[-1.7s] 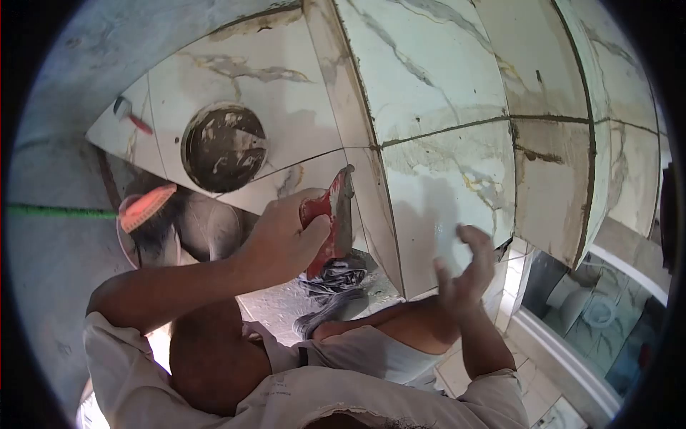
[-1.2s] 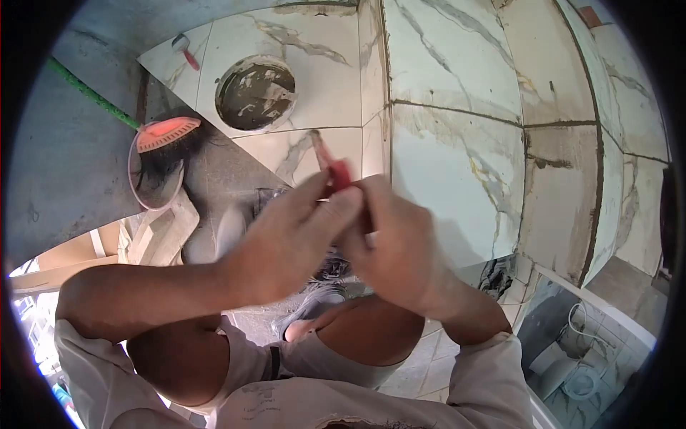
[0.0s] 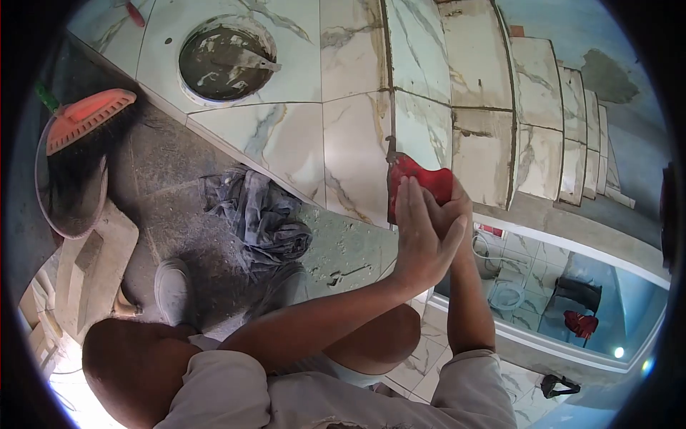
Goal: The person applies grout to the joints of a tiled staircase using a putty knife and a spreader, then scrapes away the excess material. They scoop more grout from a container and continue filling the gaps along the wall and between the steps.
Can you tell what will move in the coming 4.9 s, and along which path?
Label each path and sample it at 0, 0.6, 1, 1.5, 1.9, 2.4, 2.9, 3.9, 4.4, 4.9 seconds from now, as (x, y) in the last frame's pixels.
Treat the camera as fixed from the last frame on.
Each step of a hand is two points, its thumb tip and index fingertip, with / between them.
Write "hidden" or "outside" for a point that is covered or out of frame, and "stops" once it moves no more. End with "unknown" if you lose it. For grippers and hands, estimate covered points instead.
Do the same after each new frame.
red wide grout spreader: (414, 184) (380, 164) (385, 178) (375, 216) (356, 232) (394, 157) (376, 225) (378, 215) (378, 208) (375, 144)
left hand: (462, 221)/(414, 178) (376, 179)/(379, 158) (366, 201)/(393, 167) (363, 241)/(382, 212) (341, 245)/(361, 229) (375, 170)/(394, 144) (360, 243)/(383, 231) (362, 226)/(378, 195) (359, 235)/(386, 198) (363, 162)/(377, 132)
right hand: (421, 187)/(430, 180) (401, 269)/(413, 231) (432, 269)/(444, 235) (439, 261)/(448, 225) (451, 267)/(457, 232) (452, 274)/(462, 237) (459, 272)/(467, 231) (464, 272)/(470, 236) (471, 271)/(472, 234) (462, 267)/(471, 230)

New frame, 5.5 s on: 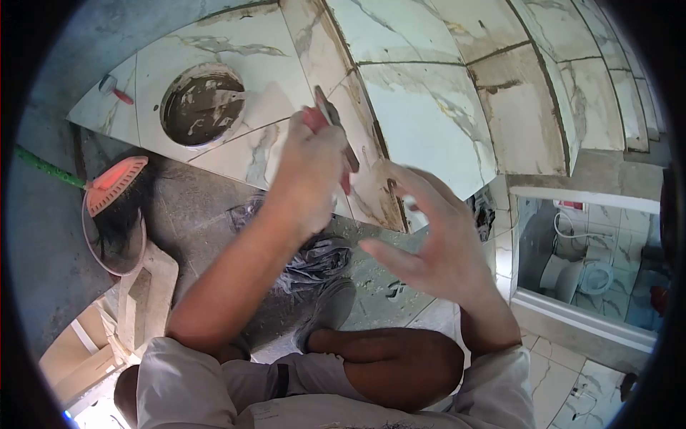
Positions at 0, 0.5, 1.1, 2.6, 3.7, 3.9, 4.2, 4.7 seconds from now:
red wide grout spreader: (333, 134) (399, 118) (410, 92) (322, 123) (359, 132) (340, 142) (344, 75) (338, 106)
left hand: (340, 129)/(340, 121) (468, 181)/(403, 126) (457, 116)/(403, 100) (314, 111)/(323, 114) (340, 153)/(365, 112) (323, 166)/(347, 127) (328, 94)/(340, 66) (332, 127)/(334, 97)
right hand: (382, 230)/(399, 164) (432, 117)/(422, 114) (419, 95)/(419, 88) (449, 132)/(462, 121) (431, 140)/(450, 120) stops

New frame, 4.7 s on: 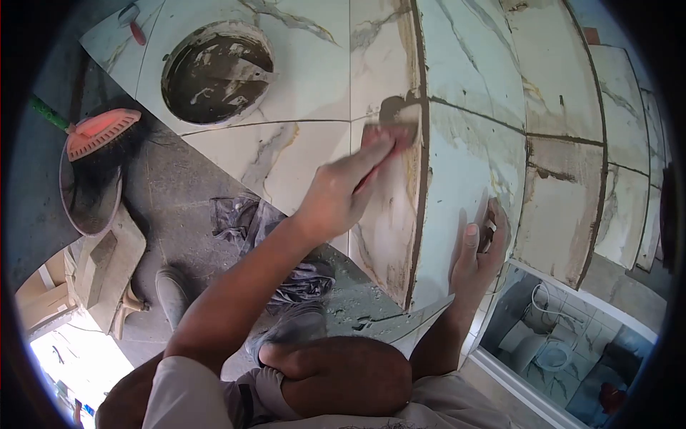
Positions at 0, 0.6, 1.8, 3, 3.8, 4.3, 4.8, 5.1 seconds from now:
red wide grout spreader: (386, 142) (361, 102) (364, 154) (364, 95) (334, 185) (253, 184) (82, 178) (130, 147)
left hand: (368, 164)/(386, 129) (342, 124)/(360, 102) (350, 171)/(358, 139) (341, 105)/(362, 86) (322, 197)/(352, 173) (235, 187)/(249, 155) (66, 191)/(80, 137) (100, 157)/(117, 119)
right hand: (470, 223)/(495, 203) (468, 217)/(494, 199) (464, 214)/(494, 197) (466, 214)/(493, 196) (466, 215)/(495, 195) (476, 221)/(503, 201) (439, 325)/(489, 251) (241, 141)/(260, 115)

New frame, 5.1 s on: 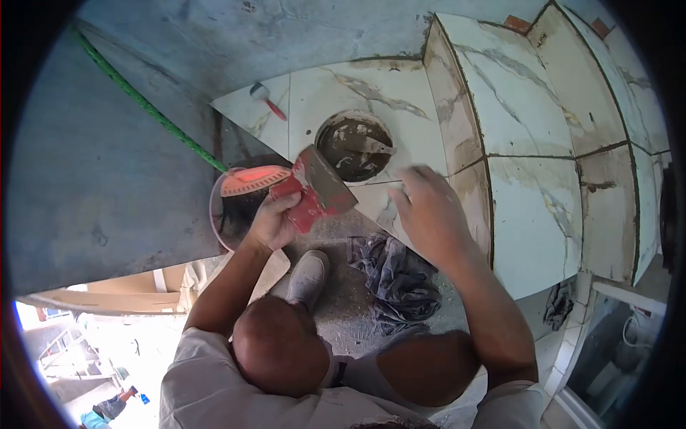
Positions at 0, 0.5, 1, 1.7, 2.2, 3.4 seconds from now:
red wide grout spreader: (315, 190) (305, 150) (302, 140) (317, 147) (331, 170) (311, 139)
small grout-covered putty knife: (377, 147) (376, 141) (369, 140) (362, 161) (368, 132) (361, 166)
left hand: (295, 192)/(302, 173) (293, 155)/(299, 143) (293, 146)/(297, 134) (310, 156)/(316, 139) (319, 179)/(330, 161) (298, 154)/(306, 132)
right hand: (393, 189)/(399, 178) (371, 146)/(372, 141) (361, 151)/(373, 138) (357, 170)/(367, 159) (358, 143)/(371, 128) (367, 164)/(361, 163)

